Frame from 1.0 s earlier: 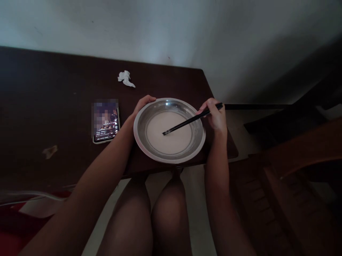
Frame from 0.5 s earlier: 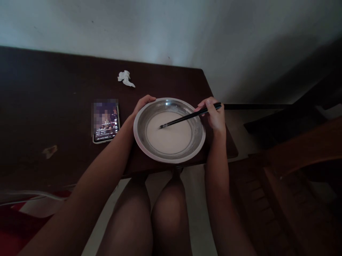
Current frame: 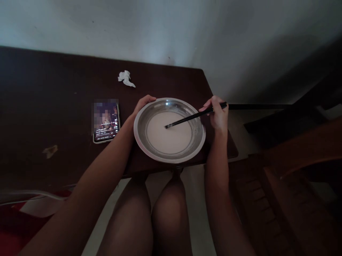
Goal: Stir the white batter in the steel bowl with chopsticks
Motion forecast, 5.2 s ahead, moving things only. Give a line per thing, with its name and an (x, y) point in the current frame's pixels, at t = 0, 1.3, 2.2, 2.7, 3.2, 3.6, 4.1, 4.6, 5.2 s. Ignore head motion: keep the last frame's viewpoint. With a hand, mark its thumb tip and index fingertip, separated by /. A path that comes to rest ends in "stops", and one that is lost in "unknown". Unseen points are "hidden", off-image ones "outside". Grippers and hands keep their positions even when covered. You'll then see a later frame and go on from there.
pair of black chopsticks: (196, 115) (191, 117) (197, 116) (191, 120) (192, 115) (193, 115) (195, 118) (190, 117) (195, 120)

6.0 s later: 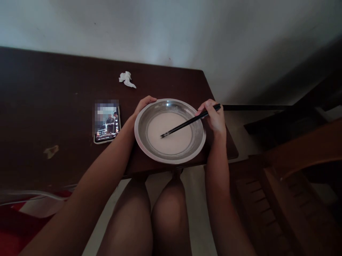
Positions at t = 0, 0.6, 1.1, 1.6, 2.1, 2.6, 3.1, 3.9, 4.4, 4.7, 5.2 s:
pair of black chopsticks: (191, 121) (196, 119) (190, 121) (193, 117) (196, 119) (191, 121) (196, 116) (197, 117) (193, 121) (197, 119) (191, 120)
right hand: (207, 100)/(201, 110) (211, 97)/(203, 109) (207, 100)/(200, 110) (211, 98)/(203, 108) (210, 97)/(203, 109) (208, 99)/(201, 109) (213, 97)/(205, 108) (213, 96)/(205, 108) (210, 99)/(203, 110) (215, 97)/(204, 109) (210, 99)/(201, 108)

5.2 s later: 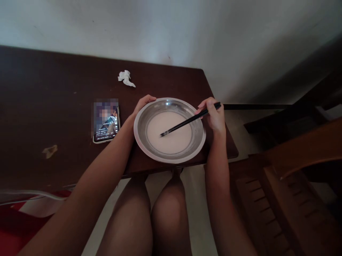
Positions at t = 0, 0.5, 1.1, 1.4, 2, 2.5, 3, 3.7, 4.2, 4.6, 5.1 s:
pair of black chopsticks: (191, 119) (194, 114) (190, 120) (195, 119) (195, 115) (196, 119) (190, 118) (191, 119) (195, 114) (197, 115) (194, 120)

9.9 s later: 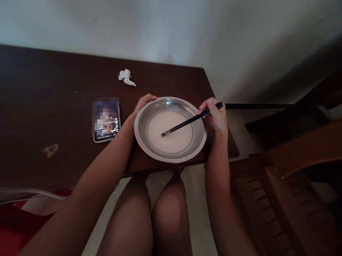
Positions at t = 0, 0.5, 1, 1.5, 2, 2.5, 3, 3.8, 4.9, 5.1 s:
pair of black chopsticks: (192, 119) (196, 115) (194, 119) (194, 115) (198, 117) (192, 118) (198, 115) (197, 118) (197, 118) (194, 115)

